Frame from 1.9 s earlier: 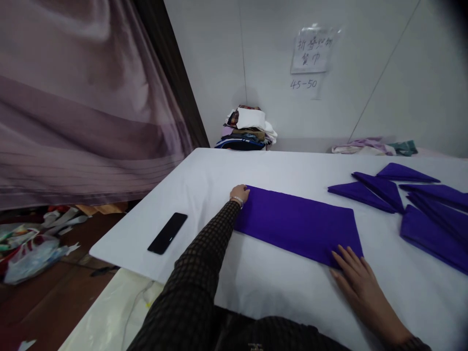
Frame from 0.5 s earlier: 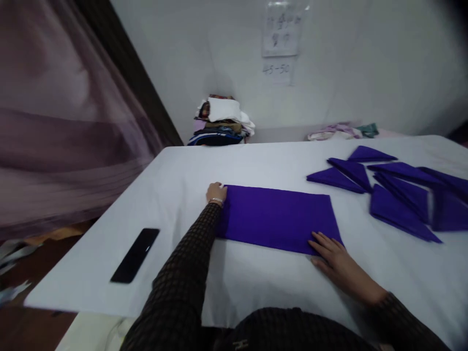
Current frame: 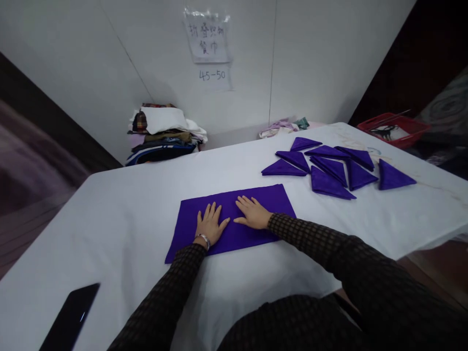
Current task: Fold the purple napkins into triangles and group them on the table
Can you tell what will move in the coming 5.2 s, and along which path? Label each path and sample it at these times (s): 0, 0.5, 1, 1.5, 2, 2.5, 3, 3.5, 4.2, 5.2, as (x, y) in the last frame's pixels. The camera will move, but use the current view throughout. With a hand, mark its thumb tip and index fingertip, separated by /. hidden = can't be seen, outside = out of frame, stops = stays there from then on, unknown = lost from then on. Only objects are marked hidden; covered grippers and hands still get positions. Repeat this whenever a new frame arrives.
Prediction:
purple cloth napkin: (233, 219) (236, 220) (237, 218) (238, 217) (237, 217) (237, 218) (234, 222) (237, 218) (235, 219) (249, 220)
left hand: (228, 218)/(222, 206) (228, 219)/(223, 207) (254, 245)/(252, 225) (257, 244)/(256, 225) (251, 237)/(248, 221) (221, 203)/(214, 195) (197, 201)/(185, 196) (224, 217)/(215, 205) (238, 231)/(230, 215) (203, 234)/(193, 225)
right hand: (235, 221)/(235, 203) (273, 194)/(275, 185) (277, 187)/(277, 187) (281, 186)/(279, 188) (281, 186)/(280, 182) (220, 212)/(225, 197) (263, 193)/(270, 183) (266, 190)/(274, 182) (267, 223)/(274, 206) (284, 224)/(288, 206)

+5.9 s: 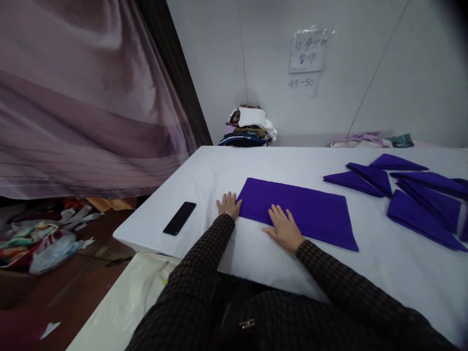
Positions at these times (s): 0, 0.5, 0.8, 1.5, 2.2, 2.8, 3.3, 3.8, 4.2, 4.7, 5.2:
purple cloth napkin: (295, 210) (292, 209) (293, 210) (296, 213) (297, 214) (297, 213) (296, 212) (284, 204) stops
left hand: (240, 199)/(235, 193) (241, 196)/(237, 191) (249, 182)/(246, 181) (249, 180)/(248, 181) (249, 180)/(248, 182) (248, 179)/(247, 181) (251, 177)/(250, 175) (273, 196)/(275, 185) (276, 193)/(273, 184) (284, 200)/(282, 190) unknown
right hand: (268, 226)/(271, 211) (354, 248)/(357, 230) (338, 226)/(341, 209) (347, 225)/(352, 215) (348, 226)/(352, 215) (348, 226)/(352, 216) (352, 221)/(354, 214) (266, 197)/(272, 185) (303, 196)/(312, 188) (348, 200)/(347, 196) (337, 194)/(337, 194)

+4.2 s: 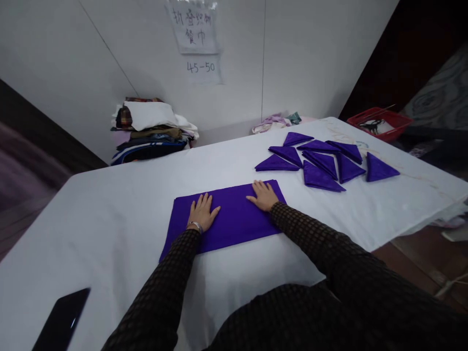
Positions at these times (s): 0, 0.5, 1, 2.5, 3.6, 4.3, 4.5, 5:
purple cloth napkin: (228, 215) (229, 214) (230, 215) (230, 214) (232, 216) (238, 217) stops
left hand: (218, 207)/(212, 196) (229, 211)/(223, 200) unknown
right hand: (245, 198)/(251, 185) (280, 185)/(279, 180) (271, 181)/(271, 181) (249, 199)/(249, 187) (275, 219)/(278, 203) (277, 220)/(280, 204) (278, 221)/(278, 206) (279, 223)/(277, 209)

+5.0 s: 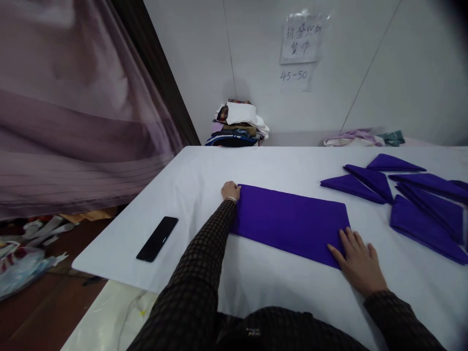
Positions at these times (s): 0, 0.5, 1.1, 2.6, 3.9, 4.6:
purple cloth napkin: (290, 221) (289, 221) (282, 217) (290, 251) (267, 232) (265, 231)
left hand: (240, 186)/(238, 189) (238, 185)/(238, 188) (309, 264)/(315, 250) (306, 305)/(319, 292) (235, 223)/(232, 231) (228, 223)/(227, 226)
right hand: (333, 249)/(334, 233) (333, 248)/(337, 232) (335, 245)/(339, 229) (363, 264)/(349, 259) (264, 200)/(260, 198) (267, 193)/(263, 188)

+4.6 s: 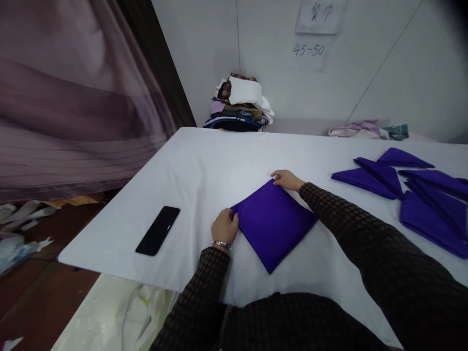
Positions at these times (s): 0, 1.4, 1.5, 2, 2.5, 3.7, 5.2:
left hand: (235, 215)/(234, 218) (271, 231)/(265, 212) (271, 232)/(265, 212) (320, 247)/(306, 220) (284, 264)/(265, 237) (276, 231)/(260, 209) (256, 214)/(243, 203)
right hand: (275, 184)/(270, 178) (282, 239)/(281, 215) (289, 232)/(288, 210) (295, 229)/(290, 211) (292, 229)/(290, 209) (293, 229)/(291, 210) (299, 289)/(289, 259)

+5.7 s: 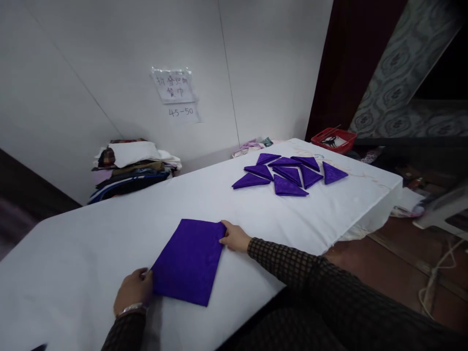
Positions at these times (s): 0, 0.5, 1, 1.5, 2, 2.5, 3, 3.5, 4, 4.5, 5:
purple cloth napkin: (189, 258) (210, 243) stops
left hand: (151, 268)/(148, 269) (187, 275)/(179, 274) (208, 265)/(205, 246) (214, 257)/(204, 246) (221, 256)/(210, 244) (245, 257)/(235, 237) (246, 256)/(236, 237) (216, 282)/(209, 265) (215, 284)/(210, 268) (233, 288)/(216, 268) (235, 282)/(215, 262)
right hand: (221, 242)/(220, 222) (231, 213)/(225, 201) (192, 274)/(191, 250) (234, 268)/(229, 244) (216, 237)/(218, 219) (214, 229)/(212, 216) (212, 210)/(212, 203) (234, 271)/(221, 254) (237, 278)/(222, 264) (237, 290)/(223, 270) (235, 291)/(221, 272)

